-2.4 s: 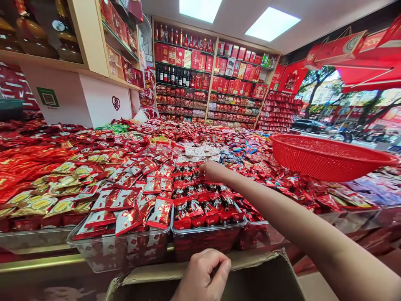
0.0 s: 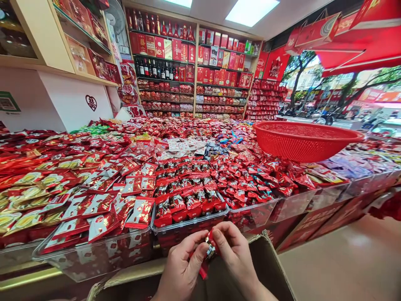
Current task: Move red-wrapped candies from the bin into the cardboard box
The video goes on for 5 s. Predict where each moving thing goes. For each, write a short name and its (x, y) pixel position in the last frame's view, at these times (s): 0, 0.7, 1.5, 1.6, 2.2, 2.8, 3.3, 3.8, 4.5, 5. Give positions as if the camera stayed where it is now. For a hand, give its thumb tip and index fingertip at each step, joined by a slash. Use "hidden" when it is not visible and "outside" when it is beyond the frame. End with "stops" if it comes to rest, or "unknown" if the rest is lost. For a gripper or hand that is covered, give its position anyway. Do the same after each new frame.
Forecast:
left hand: (206, 243)/(209, 233) (192, 256)/(192, 224) (203, 255)/(210, 246) (203, 254)/(211, 247) (205, 257)/(214, 251) (206, 259)/(214, 252) stops
right hand: (213, 235)/(214, 241) (220, 264)/(211, 261) (178, 173)/(177, 174) (180, 171)/(177, 171) (178, 174)/(179, 169) (180, 174)/(179, 172) (188, 172)/(188, 169) (193, 167)/(198, 165) (204, 166)/(208, 164) (196, 169)/(197, 168)

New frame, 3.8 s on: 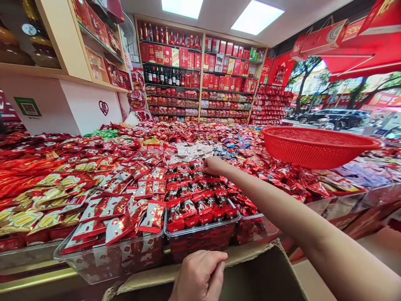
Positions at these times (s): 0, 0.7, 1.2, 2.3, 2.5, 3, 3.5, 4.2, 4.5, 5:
right hand: (202, 171)/(207, 169) (213, 171)/(217, 168) (205, 173)/(206, 172) (204, 168)/(207, 168) (199, 169)/(199, 169) (197, 176)/(198, 174) (198, 175)/(199, 174) (206, 175)/(205, 172) (206, 174)/(207, 172) (203, 170)/(206, 170)

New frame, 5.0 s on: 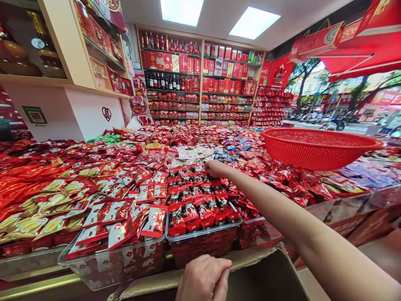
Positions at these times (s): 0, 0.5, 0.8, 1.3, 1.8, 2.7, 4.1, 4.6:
right hand: (204, 174)/(207, 173) (206, 173)/(210, 173) (208, 172)/(213, 172) (206, 172)/(211, 172) (205, 176)/(208, 175) (204, 168)/(207, 169) (214, 170)/(217, 168) (212, 173)/(216, 171)

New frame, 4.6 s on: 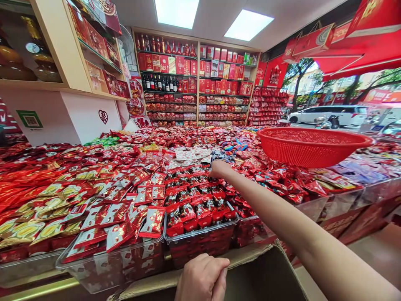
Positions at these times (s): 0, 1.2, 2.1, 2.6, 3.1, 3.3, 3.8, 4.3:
red and black wrapped candy: hidden hidden hidden hidden hidden (210, 269) (217, 255) (219, 248)
left hand: (221, 270)/(231, 268) (222, 270)/(231, 268) (220, 260)/(226, 255) (221, 264)/(227, 259) (202, 239)/(217, 246) (210, 247)/(214, 237) (213, 242)/(215, 253) (206, 241)/(218, 242)

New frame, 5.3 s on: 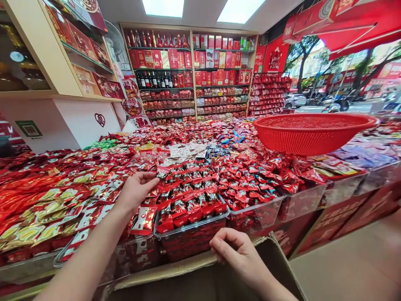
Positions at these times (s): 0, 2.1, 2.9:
left hand: (163, 180)/(159, 178) (183, 282)/(197, 261) (178, 247)/(183, 263)
right hand: (214, 239)/(216, 252) (189, 300)/(194, 300) (190, 257)/(194, 265)

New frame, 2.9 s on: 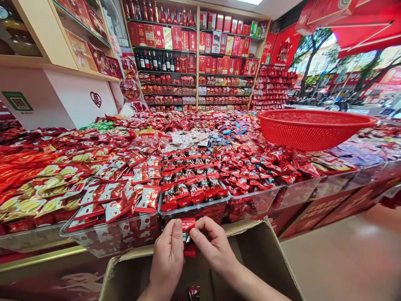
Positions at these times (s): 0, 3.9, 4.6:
left hand: (181, 224)/(184, 238) (184, 238)/(191, 229) (193, 227)/(201, 230)

